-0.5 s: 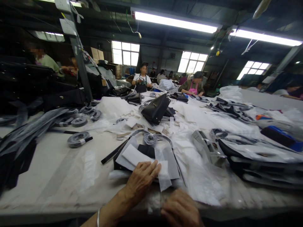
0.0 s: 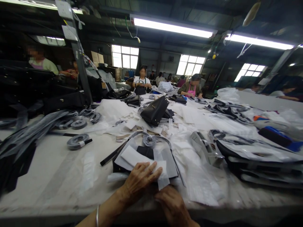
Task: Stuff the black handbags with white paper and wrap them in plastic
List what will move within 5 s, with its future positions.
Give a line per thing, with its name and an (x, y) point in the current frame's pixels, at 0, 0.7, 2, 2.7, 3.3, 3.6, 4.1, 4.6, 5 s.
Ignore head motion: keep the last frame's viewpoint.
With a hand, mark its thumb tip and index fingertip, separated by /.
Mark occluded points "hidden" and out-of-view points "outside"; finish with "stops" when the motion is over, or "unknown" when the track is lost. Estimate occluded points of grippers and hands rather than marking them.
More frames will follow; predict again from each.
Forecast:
translucent plastic strip: (162, 172) (160, 167) (160, 163) (160, 167) (159, 164) (158, 163) (158, 160) (158, 161) (159, 162)
left hand: (153, 178)/(161, 169) (152, 176)/(159, 167) (152, 175)/(157, 171) (155, 177)/(157, 175) (154, 176)/(157, 178) (150, 179)/(157, 176) (153, 172)/(155, 174) (154, 168)/(155, 171) (158, 179)/(162, 173)
right hand: (163, 198)/(159, 201) (159, 155)/(157, 156) (160, 182)/(154, 180) (165, 203)/(157, 199) (158, 188)/(149, 189) (159, 180)/(150, 180) (158, 168)/(161, 175) (158, 169)/(160, 170) (156, 168)/(158, 166)

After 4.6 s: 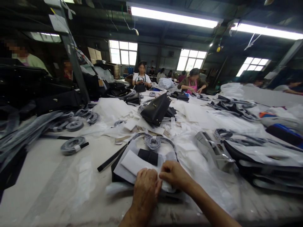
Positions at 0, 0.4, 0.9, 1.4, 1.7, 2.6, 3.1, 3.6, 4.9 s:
black handbag bundle with white paper: (144, 167) (144, 168) (145, 166) (145, 166) (146, 169) (146, 170) (146, 170) (146, 170) (154, 177)
translucent plastic strip: (161, 166) (162, 168) (164, 171) (163, 172) (164, 173) (166, 179) (166, 176) (162, 164) (171, 176)
piece of clear tape: hidden hidden hidden (220, 149) (231, 166) (160, 175) (161, 170) hidden hidden
left hand: (156, 177)/(158, 180) (162, 191)/(166, 184) (159, 190)/(165, 182) (157, 189)/(164, 183) (158, 190)/(165, 184) (158, 190)/(165, 182) (158, 191)/(164, 183) (151, 190)/(159, 183) (130, 196)/(132, 188)
right hand: (162, 176)/(163, 178) (159, 175)/(161, 172) (226, 148)/(226, 153) (222, 146)/(223, 150) (233, 165)/(236, 172) (162, 183)/(162, 177) (159, 166)/(154, 145) (151, 179)/(148, 167) (143, 197)/(138, 175)

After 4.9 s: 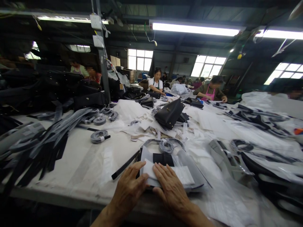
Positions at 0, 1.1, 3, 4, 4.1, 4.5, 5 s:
black handbag bundle with white paper: (167, 172) (167, 171) (146, 154) (151, 150) (152, 149) (150, 148) (147, 144)
translucent plastic strip: (183, 173) (183, 172) (155, 150) (159, 145) (159, 145) (156, 144) (152, 140)
left hand: (146, 181)/(148, 176) (147, 187)/(153, 180) (128, 167)/(130, 157) (131, 166)/(132, 156) (132, 167)/(132, 156) (133, 166)/(131, 156) (132, 164)/(130, 157)
right hand: (155, 188)/(152, 168) (155, 187)/(150, 174) (194, 141)/(196, 145) (159, 180)/(158, 173) (144, 195)/(148, 168) (138, 177)/(137, 160) (153, 169)/(150, 167)

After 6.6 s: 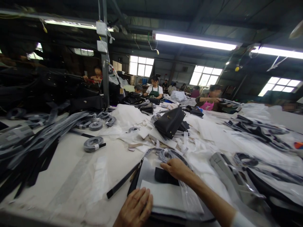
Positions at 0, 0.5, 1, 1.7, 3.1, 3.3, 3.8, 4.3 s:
black handbag bundle with white paper: (166, 192) (165, 191) (169, 191) (177, 186) (174, 193) stops
translucent plastic strip: hidden (162, 153) (157, 178) hidden (162, 186) (162, 184) (163, 194) (163, 192)
left hand: (145, 210)/(153, 197) (144, 208)/(154, 196) (141, 201)/(153, 187) (147, 184)/(155, 173) (153, 210)/(161, 196) (152, 209)/(161, 197) (158, 206)/(161, 210) (158, 209)/(163, 212)
right hand: (162, 165)/(168, 173) (159, 161)/(162, 163) (156, 197)/(152, 198) unknown

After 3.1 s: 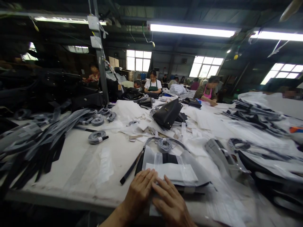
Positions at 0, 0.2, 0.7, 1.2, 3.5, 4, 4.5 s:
translucent plastic strip: (158, 166) (158, 165) (159, 173) (159, 172) hidden hidden (159, 168)
piece of clear tape: hidden hidden hidden hidden (232, 159) (244, 162) hidden
left hand: (151, 185)/(158, 175) (151, 185)/(158, 175) (156, 182)/(158, 185) (156, 185)/(160, 187) unknown
right hand: (159, 205)/(156, 205) (162, 198)/(155, 195) (162, 200)/(157, 202) (160, 208)/(160, 217) (232, 157)/(234, 165) (247, 161)/(249, 169) unknown

